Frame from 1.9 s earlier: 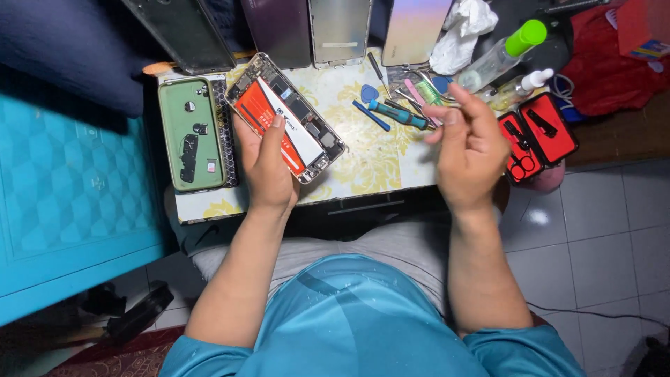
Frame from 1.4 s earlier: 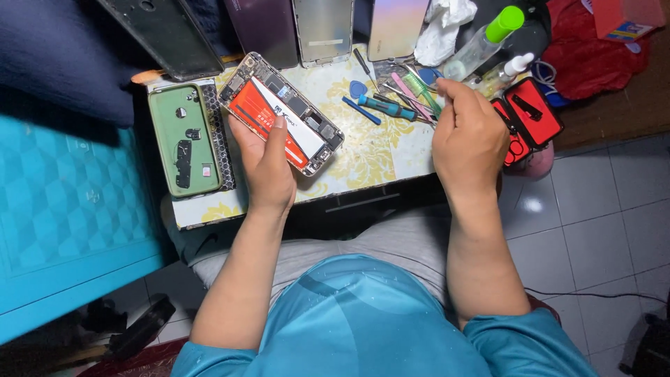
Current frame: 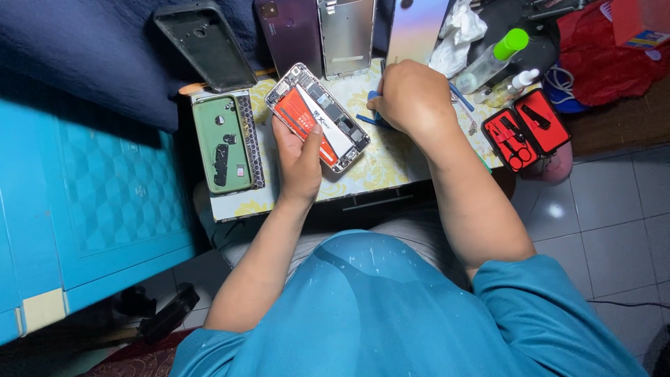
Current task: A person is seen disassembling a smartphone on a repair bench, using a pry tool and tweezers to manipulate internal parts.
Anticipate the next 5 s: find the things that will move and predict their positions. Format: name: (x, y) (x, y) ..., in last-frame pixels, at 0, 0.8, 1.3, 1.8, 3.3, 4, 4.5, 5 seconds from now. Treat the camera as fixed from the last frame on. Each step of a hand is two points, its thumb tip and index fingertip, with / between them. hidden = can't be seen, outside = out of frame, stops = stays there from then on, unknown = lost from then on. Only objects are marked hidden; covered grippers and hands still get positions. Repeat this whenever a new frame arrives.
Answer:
opened smartphone with red and white battery: (317, 117) (315, 116) (314, 116) (315, 116) (313, 114) (308, 116) (328, 118) (338, 113)
blue triangular pry pick: (374, 96) (359, 134) (353, 132) (354, 131) (355, 129) (369, 133) (373, 126) (399, 103)
left hand: (316, 124)/(294, 99) (323, 125)/(296, 102) (323, 124)/(300, 100) (325, 125)/(300, 100) (321, 124)/(293, 97) (312, 123)/(287, 107) (309, 139)/(309, 122) (337, 135)/(354, 143)
right hand: (371, 102)/(387, 102) (365, 135)/(364, 129) (361, 134)/(357, 129) (360, 132)/(356, 127) (361, 128)/(361, 122) (374, 133)/(378, 131) (380, 123)/(378, 120) (405, 101)/(407, 100)

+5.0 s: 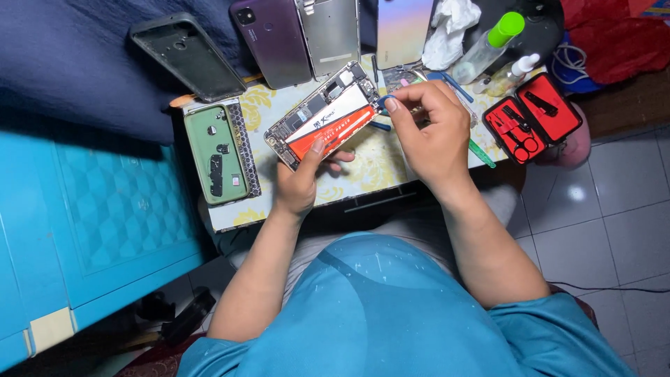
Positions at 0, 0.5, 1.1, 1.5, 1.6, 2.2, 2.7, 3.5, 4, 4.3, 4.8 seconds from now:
left hand: (323, 138)/(343, 145) (326, 139)/(337, 141) (323, 138)/(334, 140) (323, 139)/(332, 139) (324, 141)/(333, 140) (325, 141)/(334, 140) (330, 142)/(337, 139) (340, 143)/(342, 135) (334, 142)/(340, 138) stops
right hand: (391, 99)/(393, 97) (381, 105)/(381, 101) (380, 103)/(382, 96) (378, 106)/(379, 100) (382, 103)/(385, 97) (387, 110)/(391, 103) (383, 96)/(385, 90) (388, 92)/(390, 87) (386, 97)/(388, 93) (387, 96)/(389, 94) (388, 108)/(391, 104)

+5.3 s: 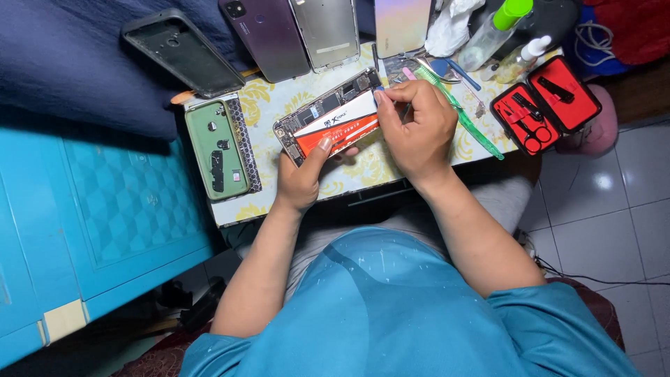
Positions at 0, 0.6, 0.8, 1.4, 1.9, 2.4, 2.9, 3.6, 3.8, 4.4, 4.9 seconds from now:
opened smartphone with red and white battery: (330, 116) (327, 114) (320, 108) (337, 127) (309, 122) (307, 126) (306, 125) (309, 123) (308, 124) (307, 122) (302, 123)
blue triangular pry pick: (379, 91) (385, 87) (384, 106) (350, 118) (370, 118) (356, 118) (351, 116) (350, 111) (349, 115) (343, 113) (339, 111)
left hand: (329, 143)/(337, 132) (305, 135)/(315, 126) (293, 135)/(306, 129) (366, 162)/(347, 132) (342, 127)/(325, 114) (342, 134)/(326, 118) (342, 135)/(329, 120) (344, 130)/(334, 121) (343, 130)/(333, 120) (344, 130)/(333, 119) (337, 126)/(328, 114)
right hand: (383, 89)/(387, 93) (390, 78)/(400, 81) (387, 106)/(395, 95) (357, 113)/(363, 106) (371, 119)/(381, 112) (358, 116)/(365, 115) (354, 118)/(357, 118) (354, 111)/(361, 108) (355, 116)/(357, 114) (346, 117)/(350, 117) (343, 116)/(346, 116)

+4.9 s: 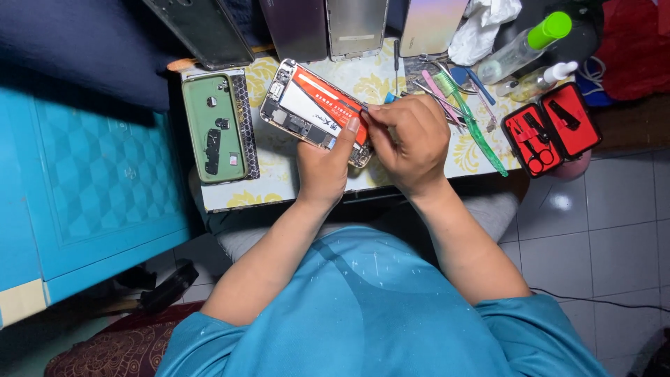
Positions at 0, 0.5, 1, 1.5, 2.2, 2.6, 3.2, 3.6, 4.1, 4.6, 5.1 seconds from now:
opened smartphone with red and white battery: (317, 112) (329, 114) (331, 115) (333, 115) (340, 118) (336, 119) (347, 123) (348, 133) (347, 139) stops
blue triangular pry pick: (364, 107) (366, 107) (370, 104) (367, 108) (370, 111) (365, 109) (384, 104) (382, 108) (376, 117) (377, 105) (381, 99)
left hand: (356, 121)/(346, 107) (368, 130)/(359, 122) (370, 128)/(361, 123) (370, 129)/(363, 128) (362, 121)/(365, 122) (361, 120)/(365, 126) (364, 126)/(370, 131) (365, 131)/(371, 139) (364, 139)/(370, 148) stops
right hand: (368, 112)/(371, 113) (370, 109)/(377, 109) (369, 107)/(377, 106) (368, 108)/(374, 110) (373, 111)/(378, 114) (367, 111)/(375, 112) (380, 106)/(390, 102) (377, 111)/(386, 102) (376, 118)/(385, 116) (375, 107)/(383, 104) (378, 102)/(389, 98)

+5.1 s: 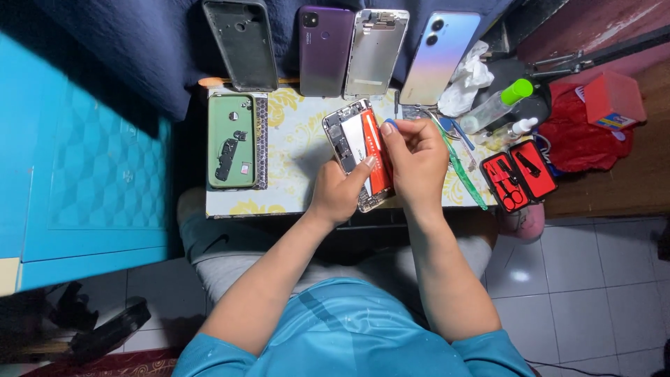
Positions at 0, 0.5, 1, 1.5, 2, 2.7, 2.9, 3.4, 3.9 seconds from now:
opened smartphone with red and white battery: (361, 155) (362, 157) (361, 155) (360, 154) (360, 155) (342, 148) stops
blue triangular pry pick: (390, 124) (388, 124) (388, 120) (387, 124) (380, 132) (397, 148) (391, 155) stops
pastel gradient smartphone: (439, 59) (439, 59) (439, 59) (439, 59) (439, 59) (439, 59) (439, 59) (430, 49) (425, 66)
left hand: (374, 155)/(376, 169) (374, 156)/(377, 173) (373, 154)/(377, 170) (374, 153)/(377, 169) (375, 153)/(378, 167) (356, 147)/(361, 147) (353, 146)/(355, 140) (349, 151)/(351, 137) (350, 152)/(351, 137)
right hand: (387, 126)/(396, 125) (386, 126)/(395, 128) (385, 121)/(396, 123) (383, 126)/(391, 133) (379, 131)/(386, 138) (393, 149)/(402, 140) (403, 125)/(417, 119) (403, 61)/(472, 14) (439, 61)/(448, 38)

